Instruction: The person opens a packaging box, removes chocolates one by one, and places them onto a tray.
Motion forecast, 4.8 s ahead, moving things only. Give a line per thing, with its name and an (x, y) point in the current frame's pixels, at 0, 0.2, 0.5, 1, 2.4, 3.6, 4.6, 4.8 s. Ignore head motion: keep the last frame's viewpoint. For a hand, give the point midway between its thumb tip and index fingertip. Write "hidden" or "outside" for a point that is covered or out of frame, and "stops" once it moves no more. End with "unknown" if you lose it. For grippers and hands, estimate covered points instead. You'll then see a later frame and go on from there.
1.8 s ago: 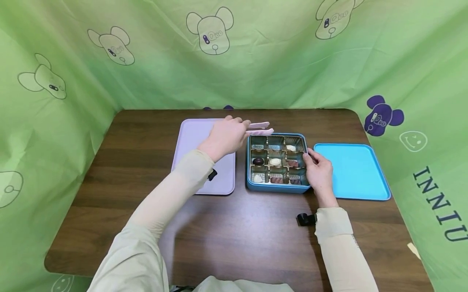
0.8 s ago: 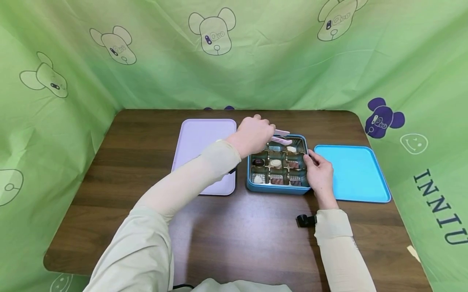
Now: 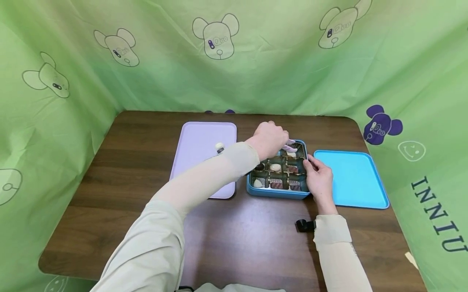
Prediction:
pink plastic tongs: (288, 146) (289, 147) (290, 151) (294, 154) hidden (296, 155) (293, 146) (292, 143)
white oval chocolate: (292, 154) (292, 154) hidden hidden hidden hidden (298, 146) (297, 144)
left hand: (291, 144) (293, 145) (298, 148) (304, 151) (305, 150) (307, 152) (299, 141) (300, 138)

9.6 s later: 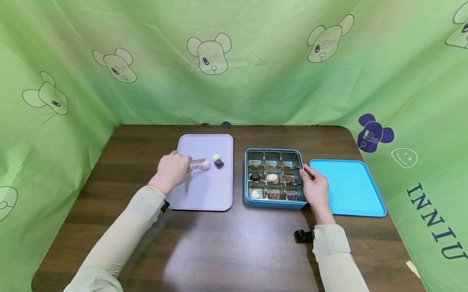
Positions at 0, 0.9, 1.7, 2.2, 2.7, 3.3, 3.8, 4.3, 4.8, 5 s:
pink plastic tongs: (195, 164) (196, 162) (219, 147) (231, 151) (243, 163) (247, 171) (250, 172) (253, 174) (256, 176) (257, 176)
left hand: (202, 166) (203, 164) (226, 149) (236, 152) (248, 163) (252, 171) (251, 172) (256, 171) (263, 173) (265, 171)

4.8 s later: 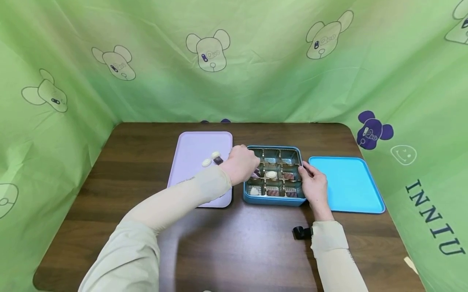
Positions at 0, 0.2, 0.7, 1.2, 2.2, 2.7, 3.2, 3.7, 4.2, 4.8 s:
pink plastic tongs: (255, 174) (255, 174) (255, 173) (254, 173) (254, 173) (252, 167) (245, 161) (238, 154) (229, 148) (217, 148)
dark oval chocolate: hidden hidden hidden hidden (257, 173) (258, 169) (254, 163) (246, 155) (239, 149) (227, 148)
left hand: (262, 170) (264, 168) (264, 169) (264, 169) (262, 168) (256, 162) (247, 160) (241, 153) (234, 150) (223, 149)

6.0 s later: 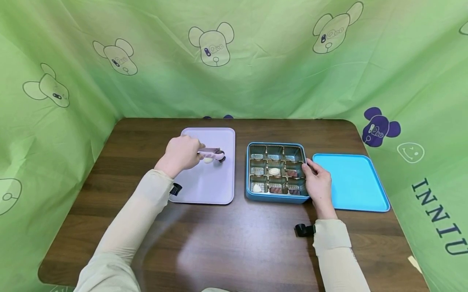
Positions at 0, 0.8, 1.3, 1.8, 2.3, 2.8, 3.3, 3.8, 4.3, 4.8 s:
pink plastic tongs: (208, 153) (205, 162) (206, 163) (205, 158) (211, 149) (232, 143) (250, 141) (259, 146) (264, 155) (266, 160)
dark oval chocolate: (219, 153) (214, 163) stops
left hand: (215, 154) (210, 163) (211, 163) (213, 159) (219, 149) (237, 145) (256, 141) (265, 146) (270, 155) (271, 160)

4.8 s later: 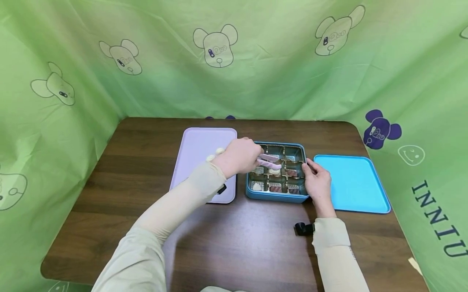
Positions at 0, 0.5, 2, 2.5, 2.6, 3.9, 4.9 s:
pink plastic tongs: (267, 161) (269, 163) (276, 171) (275, 170) (276, 170) (275, 169) (272, 161)
left hand: (272, 160) (272, 162) (284, 166) (284, 166) (284, 166) (283, 165) (277, 157)

